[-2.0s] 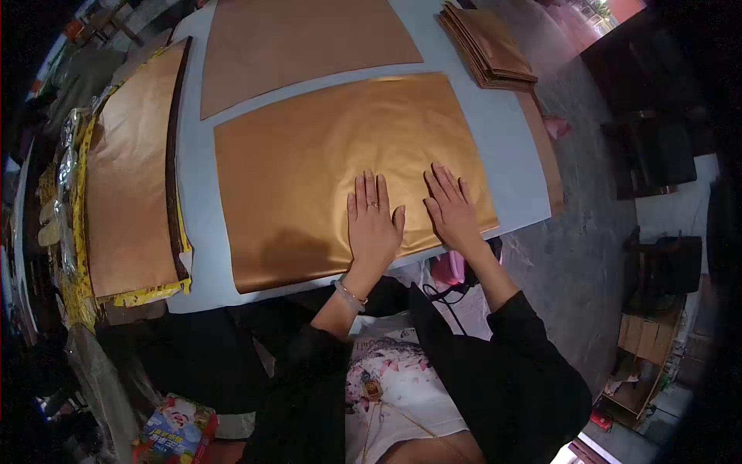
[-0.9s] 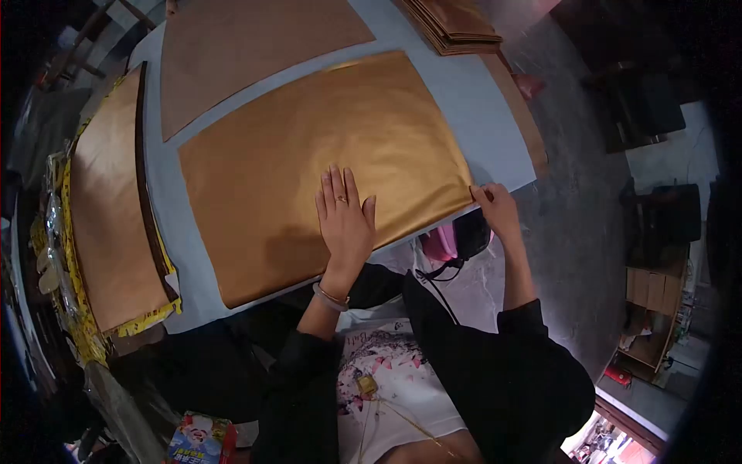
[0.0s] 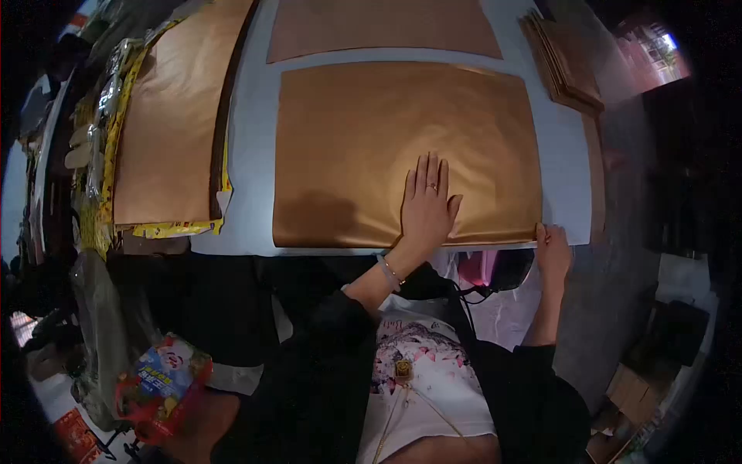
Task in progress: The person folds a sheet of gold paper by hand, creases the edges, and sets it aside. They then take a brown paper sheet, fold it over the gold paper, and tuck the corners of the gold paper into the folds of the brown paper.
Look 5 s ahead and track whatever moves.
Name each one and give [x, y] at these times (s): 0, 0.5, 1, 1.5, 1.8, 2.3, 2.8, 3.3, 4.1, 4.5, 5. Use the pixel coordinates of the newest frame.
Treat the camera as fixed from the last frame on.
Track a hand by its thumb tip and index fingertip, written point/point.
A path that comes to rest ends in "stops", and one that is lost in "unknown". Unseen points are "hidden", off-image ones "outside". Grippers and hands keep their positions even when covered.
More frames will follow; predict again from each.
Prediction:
gold paper sheet: [408, 151] [408, 141] [407, 141] [408, 141] [409, 142] [412, 143] [416, 146] [401, 145] [394, 148] [391, 147] [384, 149]
right hand: [540, 226]/[544, 237] [541, 212]/[544, 222] [539, 214]/[539, 226] [536, 216]/[542, 229] [536, 216]/[543, 228] [497, 175]/[504, 161] [470, 188]/[478, 162] [514, 193]/[524, 169] stops

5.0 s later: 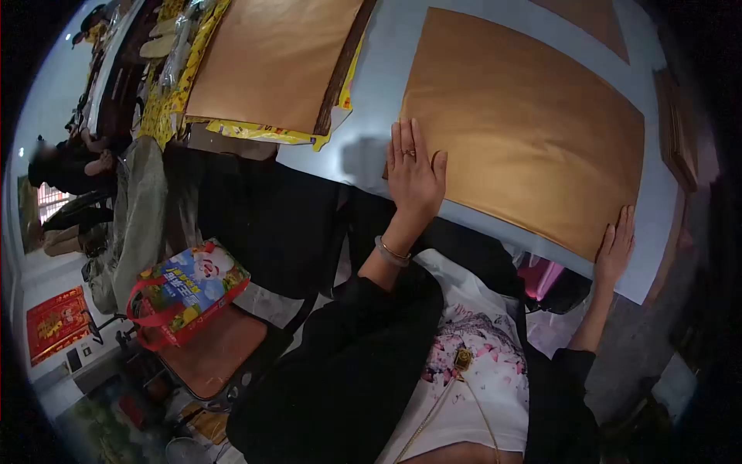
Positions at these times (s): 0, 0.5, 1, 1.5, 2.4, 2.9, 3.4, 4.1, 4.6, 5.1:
gold paper sheet: [524, 132] [521, 123] [533, 136] [552, 143] [537, 143] [531, 137] [543, 139] [547, 144] [590, 152] [597, 134]
left hand: [443, 154]/[412, 121] [439, 153]/[406, 121] [441, 154]/[411, 121] [432, 151]/[413, 121] [458, 161]/[425, 126] [472, 185]/[453, 144] [411, 142]/[381, 118] [415, 143]/[406, 140] [549, 225]/[559, 215] [516, 136]/[508, 119]
right hand: [613, 226]/[625, 206] [612, 226]/[625, 206] [617, 229]/[635, 213] [438, 167]/[452, 122] [623, 232]/[641, 221] [618, 231]/[636, 217] [614, 229]/[637, 219] [506, 235]/[530, 198] [604, 231]/[606, 213] [614, 241]/[605, 228]

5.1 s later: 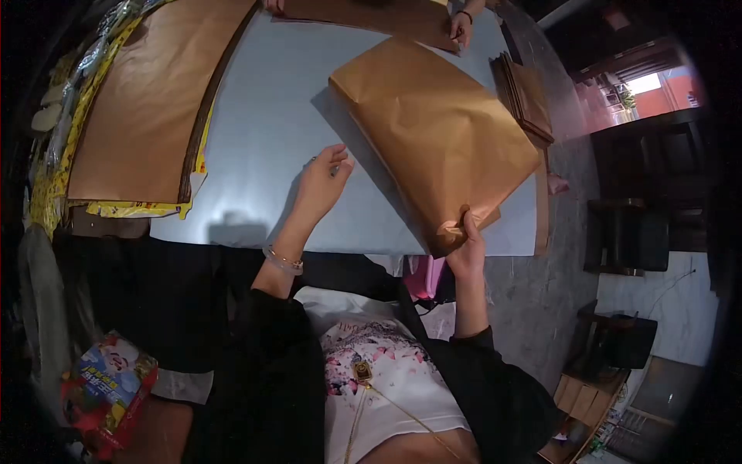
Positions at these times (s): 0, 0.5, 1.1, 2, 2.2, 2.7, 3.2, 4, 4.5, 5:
gold paper sheet: [429, 133] [424, 150] [371, 175] [387, 159] [374, 157] [371, 155] [332, 145] [317, 153] [315, 153] [311, 152]
left hand: [350, 159]/[342, 147] [315, 146]/[320, 146] [277, 227]/[277, 217] [270, 173]/[270, 168] [286, 169]/[270, 136] [393, 254]/[402, 220] [387, 253]/[384, 238] [395, 259]/[373, 253] [390, 264]/[373, 255] [391, 258]/[375, 247]
right hand: [472, 213]/[459, 207] [424, 234]/[426, 215] [388, 269]/[364, 237] [501, 214]/[492, 208] [486, 219]/[481, 210] [495, 215]/[484, 204] [294, 197]/[285, 156] [270, 234]/[248, 200] [266, 236]/[247, 205] [262, 242]/[244, 208]

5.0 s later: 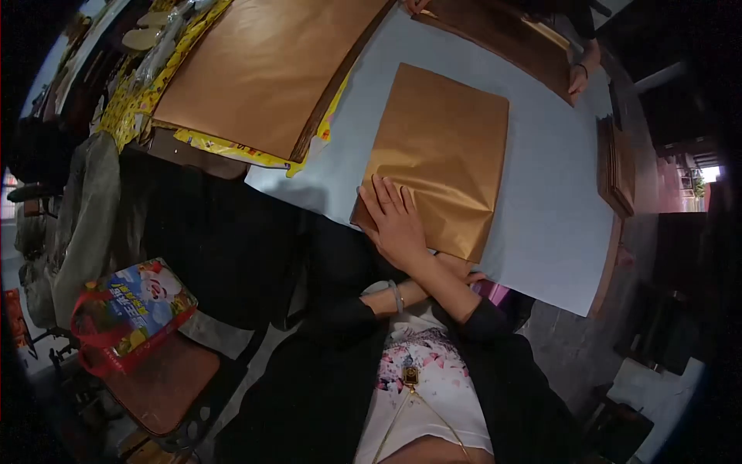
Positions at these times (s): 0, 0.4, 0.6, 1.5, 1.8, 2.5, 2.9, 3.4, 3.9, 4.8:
left hand: [476, 279]/[465, 264] [484, 272]/[474, 258] [478, 270]/[469, 256] [460, 288]/[470, 270] [371, 243]/[377, 233] [357, 229]/[365, 214] [369, 231]/[375, 218] [378, 220]/[377, 209] [441, 224]/[428, 186] [439, 227]/[425, 189]
right hand: [365, 226]/[361, 188] [358, 230]/[368, 185] [357, 229]/[371, 183] [358, 232]/[370, 185] [359, 232]/[371, 186] [362, 231]/[373, 186] [374, 231]/[382, 186] [451, 204]/[472, 178] [451, 203]/[471, 176] [512, 89]/[506, 91]

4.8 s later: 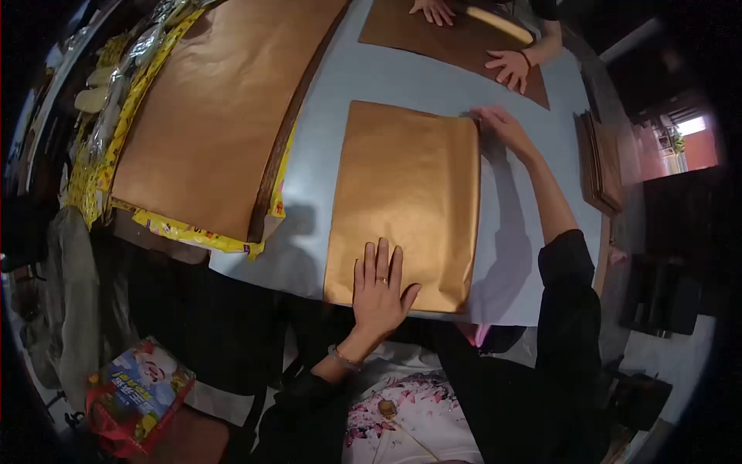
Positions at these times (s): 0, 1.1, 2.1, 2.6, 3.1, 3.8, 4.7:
gold paper sheet: [406, 200] [409, 202] [413, 204] [414, 206] [414, 220] [419, 227] [402, 227]
left hand: [417, 285]/[396, 248] [416, 286]/[397, 249] [426, 296]/[397, 249] [428, 297]/[401, 248] [429, 298]/[398, 248] [429, 296]/[400, 249] [469, 302]/[477, 272]
right hand: [482, 110]/[475, 111] [476, 124]/[485, 133] [388, 260]/[369, 230] [454, 147]/[453, 118] [414, 206]/[418, 168] unknown

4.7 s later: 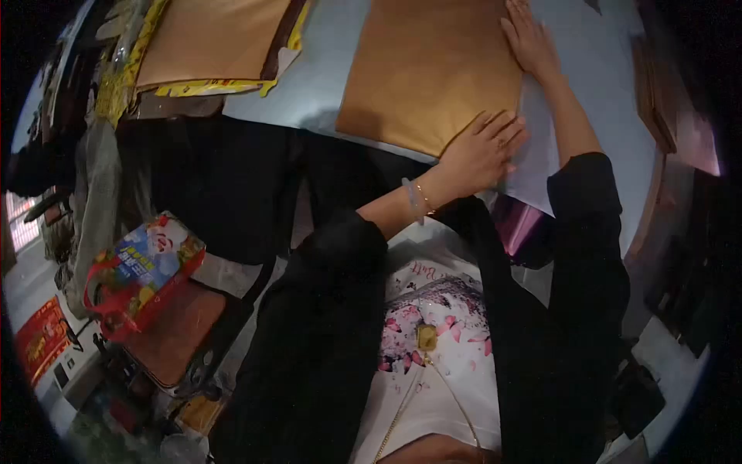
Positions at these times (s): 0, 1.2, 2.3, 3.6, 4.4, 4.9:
gold paper sheet: [436, 67] [445, 68] [449, 63] [472, 49] [452, 62] [457, 74]
left hand: [512, 168]/[522, 133] [458, 134]/[443, 95] [405, 125]/[380, 87] [419, 127]/[393, 86] [389, 89]/[408, 93] [398, 88]/[389, 76]

